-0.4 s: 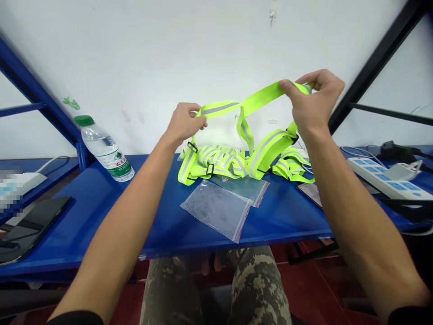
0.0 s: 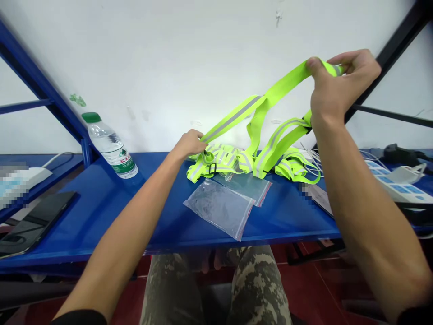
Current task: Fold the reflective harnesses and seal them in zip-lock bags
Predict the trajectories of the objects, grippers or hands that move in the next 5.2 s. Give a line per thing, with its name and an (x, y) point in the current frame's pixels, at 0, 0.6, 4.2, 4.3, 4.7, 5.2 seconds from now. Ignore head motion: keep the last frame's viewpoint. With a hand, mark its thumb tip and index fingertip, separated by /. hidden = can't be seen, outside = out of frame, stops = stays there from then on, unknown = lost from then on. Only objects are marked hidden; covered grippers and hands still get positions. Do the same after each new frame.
neon yellow reflective harness: (258, 122) (246, 137) (252, 155) (248, 156) (233, 155) (237, 148)
left hand: (203, 148)/(204, 147) (210, 110)/(211, 114) (202, 172)/(199, 164) (195, 175)/(193, 165) (217, 160)/(216, 160) (209, 150)/(212, 136)

